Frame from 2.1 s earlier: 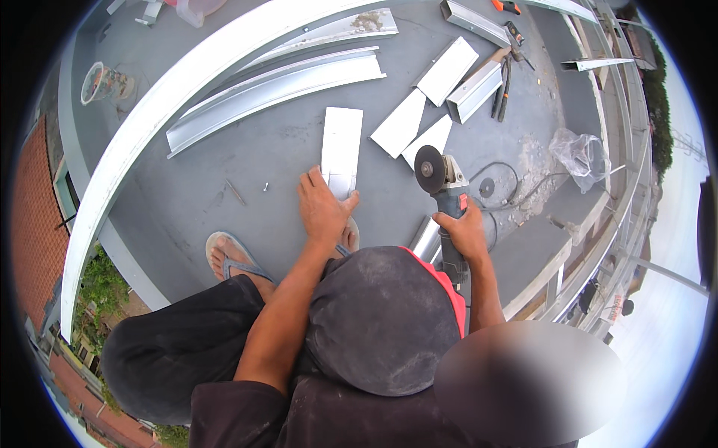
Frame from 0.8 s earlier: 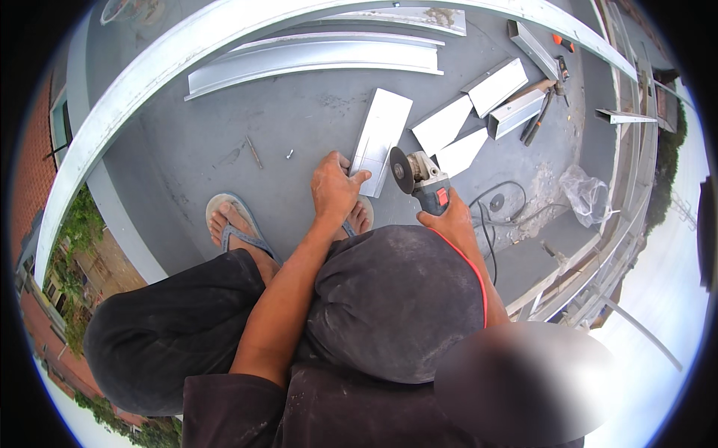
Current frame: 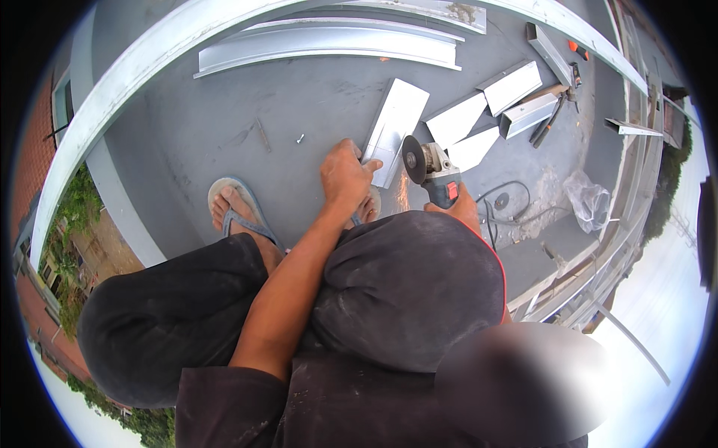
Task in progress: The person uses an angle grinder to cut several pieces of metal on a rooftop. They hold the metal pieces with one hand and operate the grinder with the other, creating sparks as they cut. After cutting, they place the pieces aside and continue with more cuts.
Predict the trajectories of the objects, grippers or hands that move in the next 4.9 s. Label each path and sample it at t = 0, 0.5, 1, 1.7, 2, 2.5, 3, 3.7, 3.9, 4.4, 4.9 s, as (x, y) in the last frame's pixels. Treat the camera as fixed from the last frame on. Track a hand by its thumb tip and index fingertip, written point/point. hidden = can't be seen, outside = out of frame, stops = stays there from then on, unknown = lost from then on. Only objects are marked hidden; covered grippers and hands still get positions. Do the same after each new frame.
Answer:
angle grinder: (443, 188) (443, 184) (444, 184) (465, 183) (459, 184) (459, 180) (458, 176) (460, 168) (459, 169) (460, 161) (460, 158)
short silver metal channel piece: (395, 131) (397, 129) (397, 130) (406, 133) stops
left hand: (378, 165)/(356, 159) (379, 165)/(358, 159) (380, 162)/(358, 161) (391, 166)/(372, 158) (393, 163)/(374, 158) (393, 163)/(375, 158) (393, 164)/(376, 157) stops
right hand: (431, 205)/(448, 192) (430, 202)/(449, 185) (430, 202)/(451, 185) (447, 201)/(461, 185) (448, 204)/(464, 190) (449, 200)/(466, 185) (448, 196)/(465, 178) (449, 188)/(466, 172) (449, 189)/(467, 171) (448, 182)/(466, 164) (446, 178)/(466, 160)

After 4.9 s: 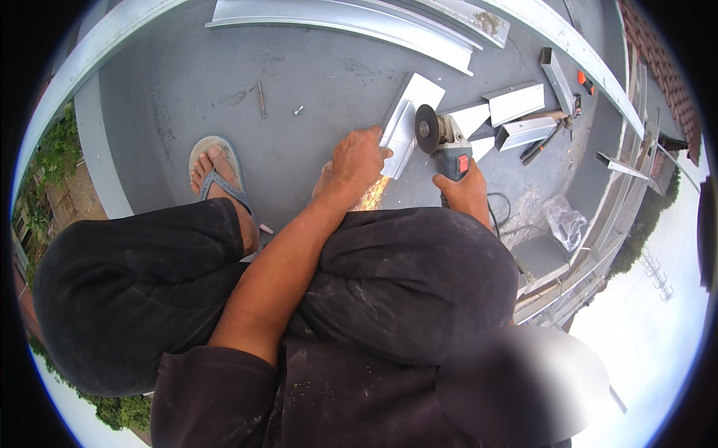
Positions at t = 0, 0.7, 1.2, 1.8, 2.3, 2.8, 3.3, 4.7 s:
angle grinder: (453, 160) (453, 156) (452, 156) (454, 148) (497, 167) (484, 204) (463, 172) (460, 170)
short silver metal channel piece: (408, 123) (408, 123) (408, 123) (407, 122) (410, 117) (393, 103) (397, 134) (395, 139)
left hand: (389, 152)/(375, 143) (389, 152)/(376, 141) (390, 151)/(377, 142) (390, 151)/(377, 143) (403, 169)/(380, 122) (350, 123)/(363, 86) (361, 155)/(369, 113) (363, 161)/(367, 119)
right hand: (438, 177)/(458, 164) (437, 174)/(459, 160) (438, 172)/(458, 159) (437, 167)/(458, 153) (475, 172)/(483, 165) (464, 211)/(474, 200) (448, 190)/(460, 178) (447, 189)/(463, 176)

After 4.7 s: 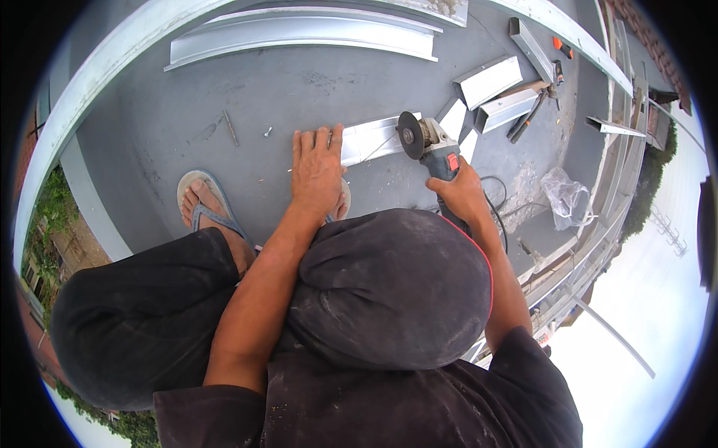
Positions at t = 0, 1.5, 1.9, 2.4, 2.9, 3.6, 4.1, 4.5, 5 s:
angle grinder: (442, 160) (441, 154) (440, 151) (447, 148) (460, 183) (440, 185) (444, 175) stops
short silver metal channel piece: (370, 141) (367, 141) (367, 140) (374, 140) (381, 142) (379, 128) stops
left hand: (342, 168)/(338, 127) (340, 165)/(339, 124) (340, 166)/(339, 125) (339, 157)/(341, 127) (339, 157)/(341, 140) (332, 135)/(336, 127) stops
right hand: (431, 182)/(447, 165) (432, 177)/(445, 162) (429, 171)/(442, 158) (433, 163)/(442, 154) (443, 197)/(454, 182) (425, 200)/(438, 186) (428, 193)/(442, 178) stops

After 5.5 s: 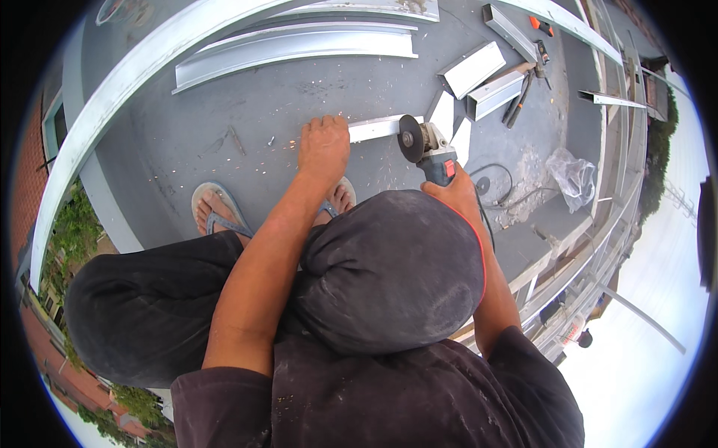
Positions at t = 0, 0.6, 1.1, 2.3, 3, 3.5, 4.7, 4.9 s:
angle grinder: (440, 167) (453, 167) (427, 157) (423, 147) (422, 151) (422, 148) (460, 168) (455, 175)
short silver metal channel piece: (374, 129) (352, 101) (349, 104) (351, 105) (352, 105) (352, 104) (352, 102) (361, 121)
left hand: (333, 139)/(334, 131) (330, 135)/(319, 96) (309, 120)/(314, 93) (309, 124)/(314, 92) (309, 121)/(314, 91) (310, 121)/(313, 91) (315, 123)/(315, 102) (325, 138)/(321, 114)
right hand: (426, 185)/(443, 171) (436, 178)/(446, 165) (414, 173)/(426, 162) (410, 165)/(426, 151) (410, 169)/(427, 156) (409, 166)/(426, 152) (441, 176)/(448, 167) (436, 183)/(445, 172)

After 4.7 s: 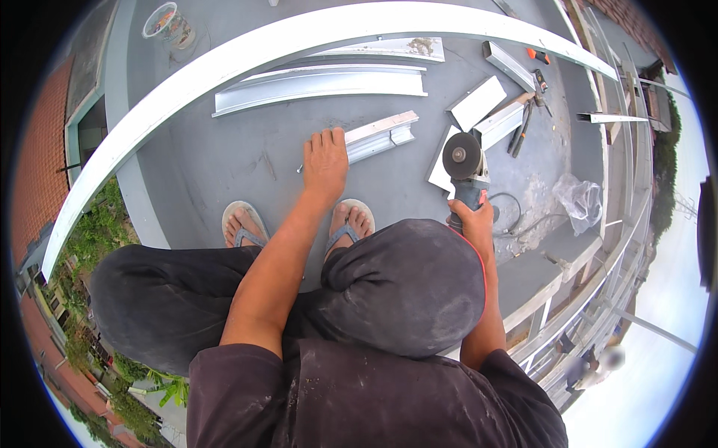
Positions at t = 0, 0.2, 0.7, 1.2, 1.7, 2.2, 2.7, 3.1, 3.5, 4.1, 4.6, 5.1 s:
angle grinder: (468, 195) (464, 201) (460, 202) (431, 189) (425, 183) (425, 181) (425, 181) (425, 180) (423, 180) (422, 174) (422, 178) (477, 196)
short silver metal channel piece: (371, 138) (379, 155) (387, 143) (384, 144) (380, 145) (380, 148) (379, 148) (378, 148) (378, 149) (376, 148) (365, 141) (375, 164)
left hand: (338, 156)/(338, 137) (347, 170)/(343, 148) (374, 166)/(356, 144) (359, 156)/(349, 149) (359, 157)/(351, 149) (359, 157)/(351, 150) (360, 156)/(353, 149) (360, 156)/(353, 149) (361, 154)/(353, 148) (361, 153)/(354, 148) (357, 144)/(349, 144) (365, 187)/(351, 152)
right hand: (451, 202)/(457, 195) (447, 209)/(455, 200) (444, 211)/(452, 202) (420, 206)/(433, 186) (417, 202)/(433, 184) (418, 199)/(435, 181) (417, 199)/(434, 182) (417, 199)/(434, 181) (417, 197)/(434, 180) (414, 192)/(433, 175) (415, 196)/(432, 179) (485, 184)/(467, 190)

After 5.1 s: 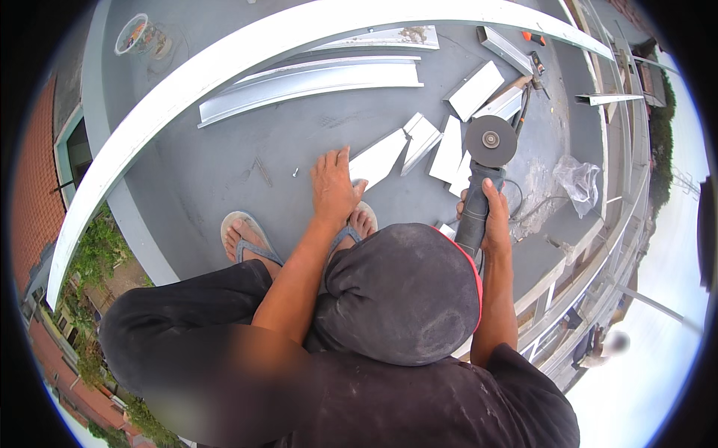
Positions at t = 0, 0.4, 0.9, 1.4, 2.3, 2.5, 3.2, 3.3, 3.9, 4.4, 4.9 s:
angle grinder: (482, 193) (492, 213) (495, 220) (424, 210) (348, 150) (358, 156) (366, 168) stops
short silver metal channel piece: (375, 161) (361, 151) (355, 134) (318, 125) (129, 80) (176, 33) (216, 9) (229, 7) (370, 66) (497, 114) (463, 129)
angle-cut silver metal channel piece: (448, 150) (448, 150) (448, 150) (448, 150) (448, 150) (448, 150) (448, 150) (444, 149) (429, 146) (560, 177) (551, 198)
left hand: (365, 185)/(349, 150) (353, 181)/(335, 146) (350, 153)/(336, 146) (292, 132)/(312, 137) (94, 156)/(143, 76) (116, 91)/(181, 31) (179, 43)/(224, 12) (205, 42)/(241, 14) (356, 86)/(352, 73) (479, 151)/(469, 124) (465, 184)/(466, 148)
right hand: (489, 179)/(471, 185) (514, 211)/(481, 200) (497, 232)/(467, 201) (409, 219)/(408, 204) (332, 171)/(350, 142) (336, 173)/(362, 144) (440, 173)/(455, 177) (428, 164)/(445, 170) (408, 149)/(417, 156) (531, 186)/(522, 176) (505, 193)/(515, 173)

